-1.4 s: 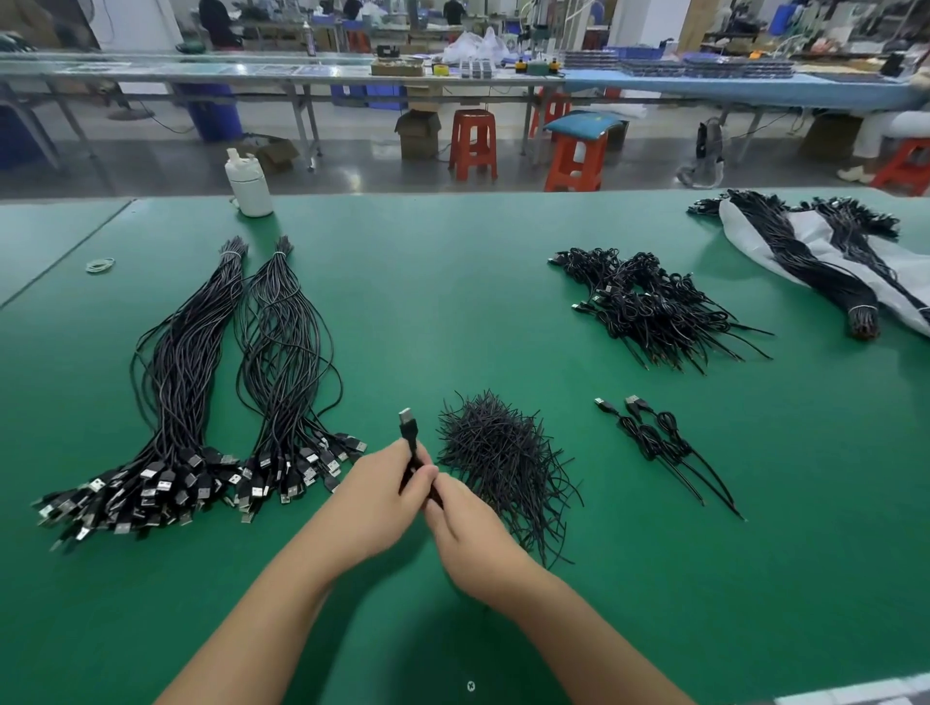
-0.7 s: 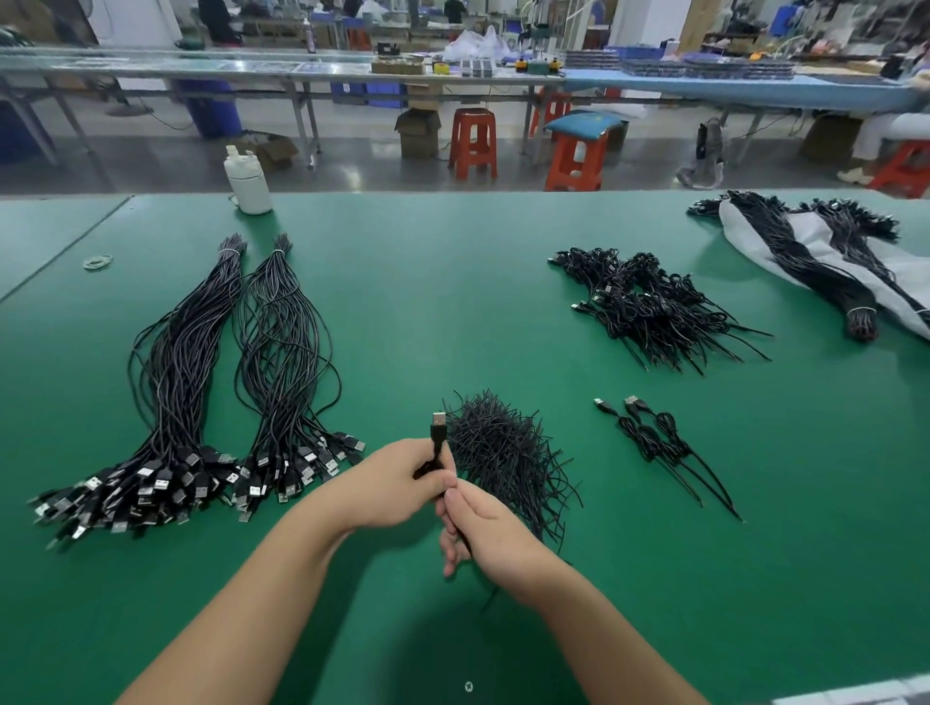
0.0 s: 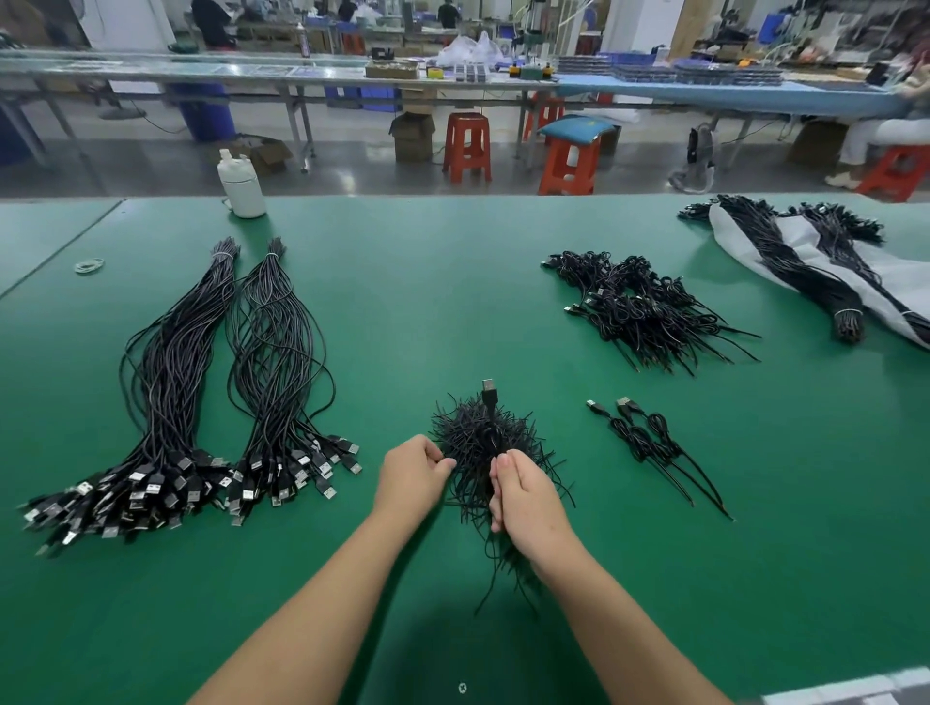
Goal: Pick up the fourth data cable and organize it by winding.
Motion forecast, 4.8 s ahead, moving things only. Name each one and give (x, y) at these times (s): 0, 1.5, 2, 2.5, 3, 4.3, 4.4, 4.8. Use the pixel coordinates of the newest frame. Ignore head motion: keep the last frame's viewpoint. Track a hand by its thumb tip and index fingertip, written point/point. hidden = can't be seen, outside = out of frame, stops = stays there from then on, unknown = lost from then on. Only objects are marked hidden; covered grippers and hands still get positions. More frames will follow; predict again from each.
black USB data cable: (496, 448) (474, 449) (456, 463) (457, 466) (444, 477) (431, 507) (431, 509) (429, 525)
black twist tie: (448, 462) (458, 490) (453, 476) (456, 472) (444, 472) (436, 501) (437, 501) (436, 515)
left hand: (450, 454)/(439, 461) (449, 494)/(451, 500) (442, 472)/(447, 476) (429, 477)/(441, 479) (429, 462)/(443, 466) (439, 478)/(436, 502) (441, 473)/(442, 508) (432, 508)/(430, 521)
right hand: (501, 457)/(492, 486) (476, 456)/(469, 484) (460, 470)/(458, 495) (463, 469)/(466, 495) (450, 474)/(435, 497) (439, 510)/(457, 521) (440, 515)/(458, 524) (430, 522)/(452, 523)

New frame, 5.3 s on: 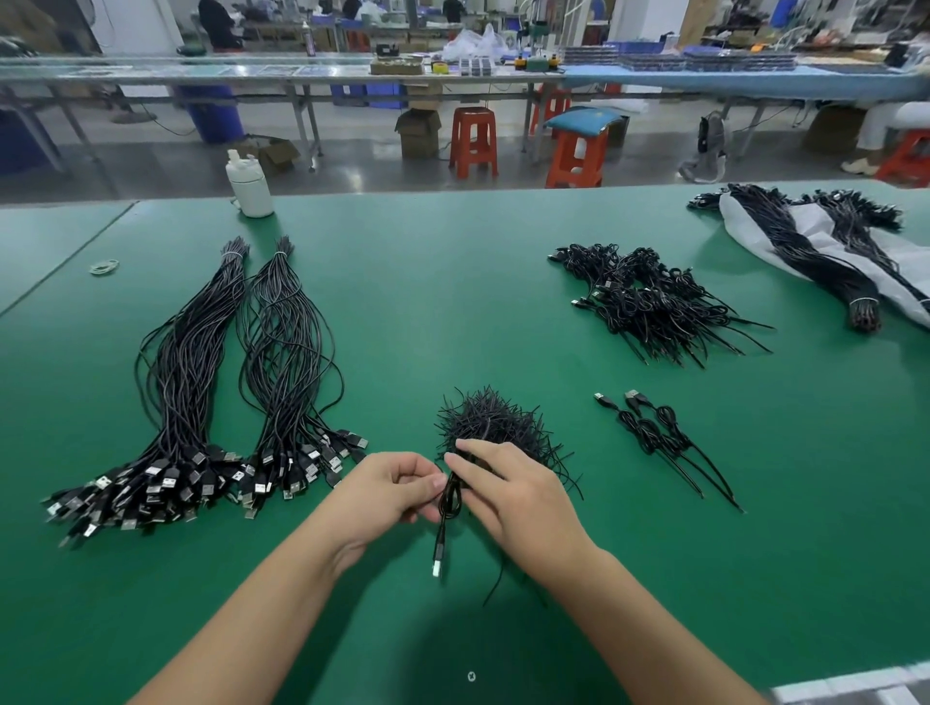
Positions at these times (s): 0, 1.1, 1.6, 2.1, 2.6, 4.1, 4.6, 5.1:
black USB data cable: (450, 497) (463, 444) (469, 471) (457, 462) (452, 460) (470, 469) (531, 443) (618, 425)
black twist tie: (446, 481) (447, 447) (453, 455) (451, 452) (442, 447) (457, 465) hidden hidden
left hand: (444, 482)/(443, 491) (436, 445)/(434, 456) (441, 456)/(443, 465) (439, 450)/(438, 457) (425, 443)/(428, 450) (439, 460)/(448, 465) (419, 460)/(416, 447) (376, 484)/(379, 464)
right hand: (464, 483)/(454, 453) (453, 460)/(441, 448) (460, 445)/(448, 445) (457, 454)/(455, 465) (449, 472)/(435, 438) (460, 441)/(449, 494) (522, 420)/(537, 462) (605, 426)/(632, 438)

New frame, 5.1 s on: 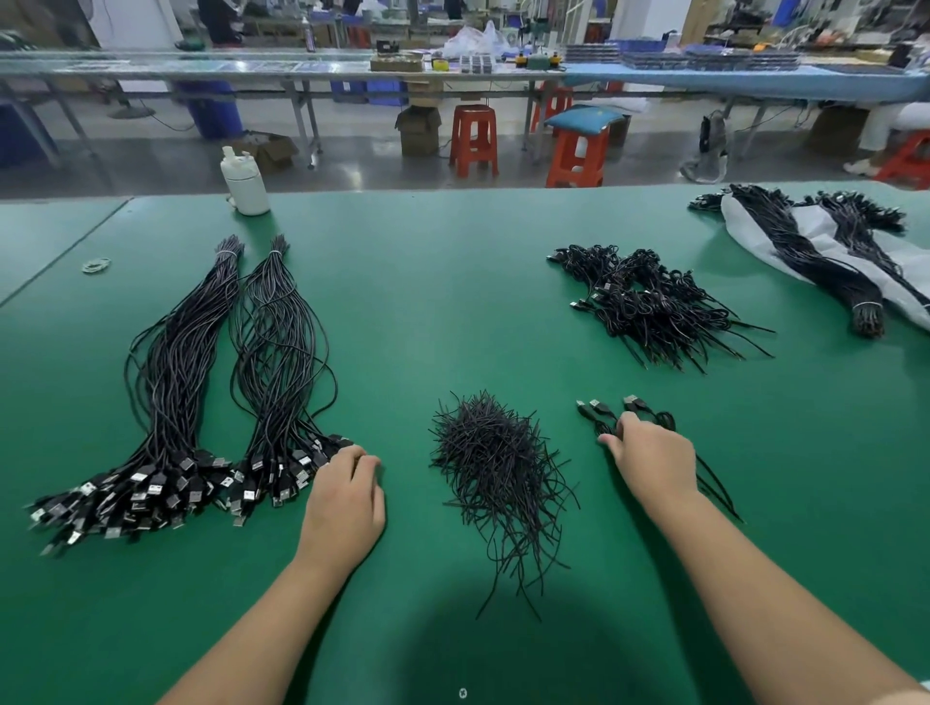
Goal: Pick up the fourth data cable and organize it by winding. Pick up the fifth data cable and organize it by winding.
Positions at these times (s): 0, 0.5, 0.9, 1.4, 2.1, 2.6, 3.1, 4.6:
black USB data cable: (616, 432) (626, 425) (638, 440) stops
black USB data cable: hidden hidden hidden hidden (343, 417) (350, 438) (364, 467) (355, 489)
left hand: (369, 491)/(372, 471) (364, 493)/(367, 475) (365, 495)/(373, 473) (347, 455)/(340, 434) (397, 443)/(395, 444) (406, 454)/(414, 458) (403, 467)/(425, 498) (394, 453)/(425, 504)
right hand: (603, 433)/(631, 446) (626, 434)/(643, 423) (557, 433)/(554, 441) (567, 432)/(557, 437) (565, 431)/(558, 438) (567, 431)/(559, 442) (572, 418)/(559, 417) (426, 457)/(435, 499)

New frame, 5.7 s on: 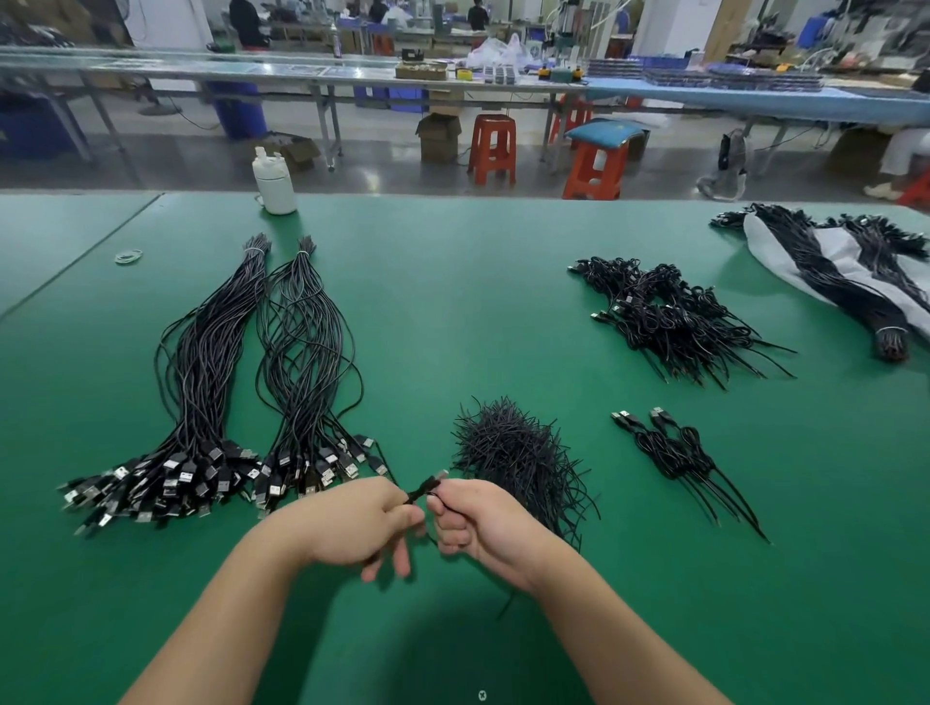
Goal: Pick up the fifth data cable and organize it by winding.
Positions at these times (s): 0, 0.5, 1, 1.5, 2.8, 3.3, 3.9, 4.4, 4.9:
black USB data cable: (414, 497) (401, 452) (433, 461) (418, 464) (459, 454) (455, 468) (465, 455) (546, 455) (556, 460)
left hand: (424, 507)/(411, 545) (391, 399)/(429, 401) (433, 467)/(439, 499) (418, 409)/(445, 417) (441, 435)/(452, 467) (469, 455)/(455, 464) (476, 462)/(467, 474) (527, 553)/(493, 549) (480, 537)/(483, 545)
right hand: (430, 487)/(438, 509) (423, 488)/(432, 519) (457, 445)/(461, 475) (447, 488)/(438, 517) (452, 478)/(462, 466) (461, 484)/(466, 494) (473, 478)/(445, 478) (546, 463)/(548, 495) (556, 467)/(560, 506)

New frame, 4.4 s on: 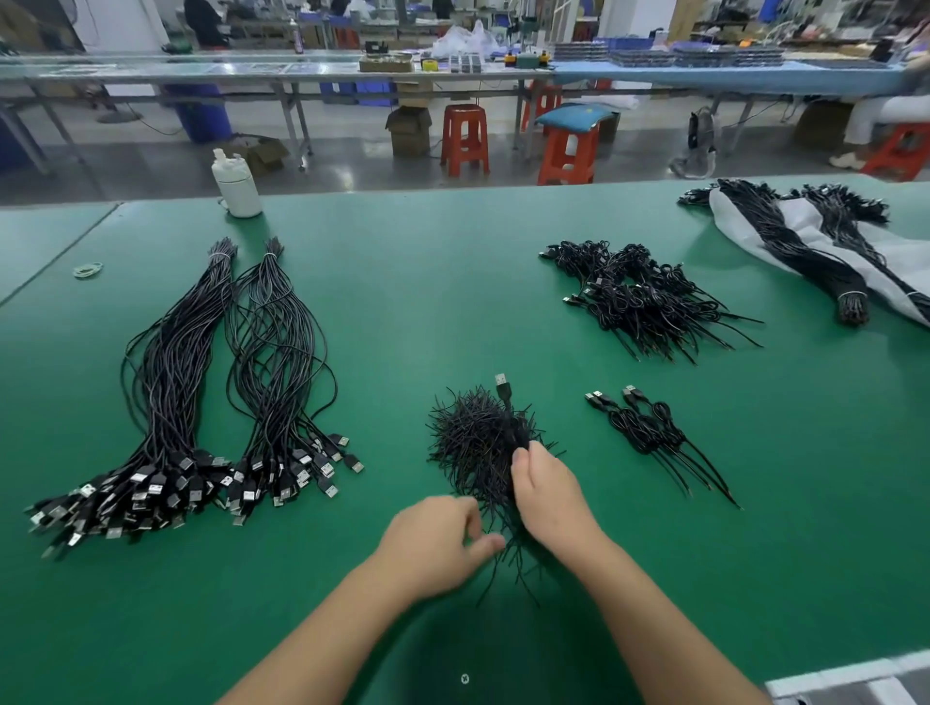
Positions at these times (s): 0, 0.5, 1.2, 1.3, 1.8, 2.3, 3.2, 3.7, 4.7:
black USB data cable: (517, 439) (527, 443) (512, 437) (509, 438) (503, 434) (468, 449) (453, 473) (427, 507) (451, 488)
black twist tie: hidden (472, 533) (463, 493) (466, 495) (461, 466) (460, 458) (454, 467) (439, 497) (450, 481)
left hand: (503, 536)/(469, 535) (456, 525)/(460, 533) (451, 496)/(455, 500) (453, 503)/(456, 506) (454, 473)/(450, 474) (452, 463)/(460, 475) (445, 450)/(453, 459) (440, 483)/(436, 492) (452, 468)/(446, 471)
right hand: (517, 447)/(521, 478) (527, 450)/(533, 488) (504, 438)/(485, 465) (501, 441)/(488, 471) (503, 439)/(498, 470) (471, 459)/(469, 474) (451, 480)/(460, 504) (436, 505)/(448, 508) (451, 482)/(453, 488)

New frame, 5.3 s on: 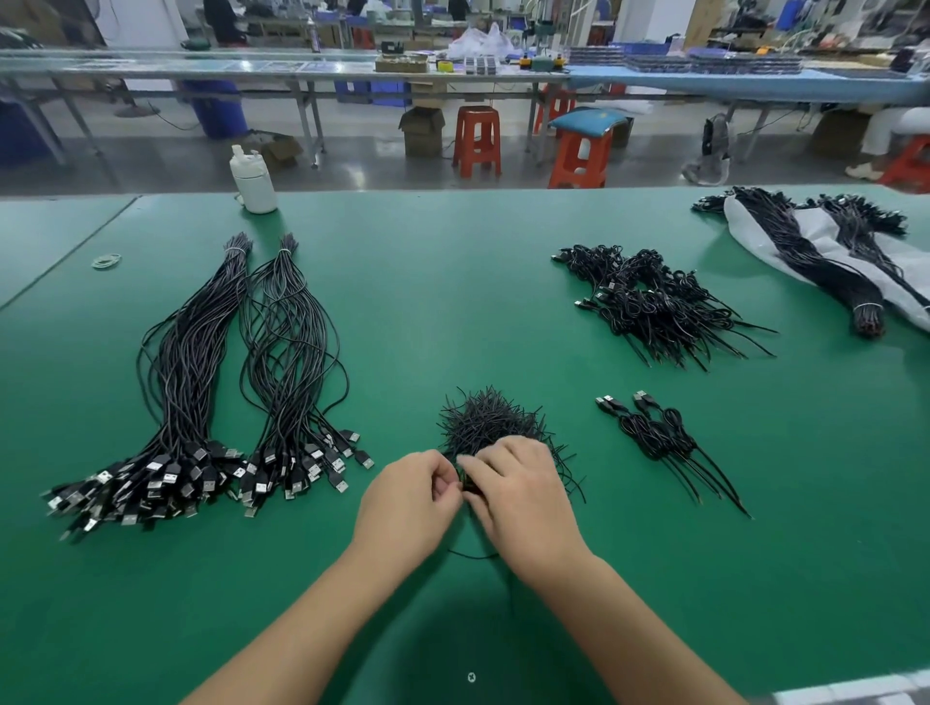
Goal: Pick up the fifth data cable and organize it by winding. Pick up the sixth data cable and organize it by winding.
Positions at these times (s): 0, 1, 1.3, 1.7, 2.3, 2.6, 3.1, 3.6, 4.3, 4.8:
black USB data cable: (466, 480) (470, 473) (468, 471) (470, 461) (464, 457) (471, 464) (466, 466) (474, 465) (584, 425) (630, 422)
black twist tie: (462, 486) (460, 465) (447, 456) (462, 460) (450, 454) (463, 460) (450, 456) (467, 464) hidden hidden
left hand: (454, 483)/(453, 490) (457, 471)/(456, 472) (440, 463)/(443, 465) (454, 462)/(452, 466) (448, 457)/(444, 463) (452, 460)/(453, 469) (443, 457)/(440, 464) (454, 460)/(453, 469) (372, 472)/(370, 458) (362, 480)/(359, 468)
right hand: (465, 496)/(466, 462) (465, 456)/(467, 442) (464, 473)/(445, 450) (465, 449)/(461, 465) (462, 471)/(456, 465) (468, 447)/(465, 425) (466, 473)/(451, 443) (475, 450)/(483, 488) (575, 412)/(596, 439) (625, 432)/(656, 436)

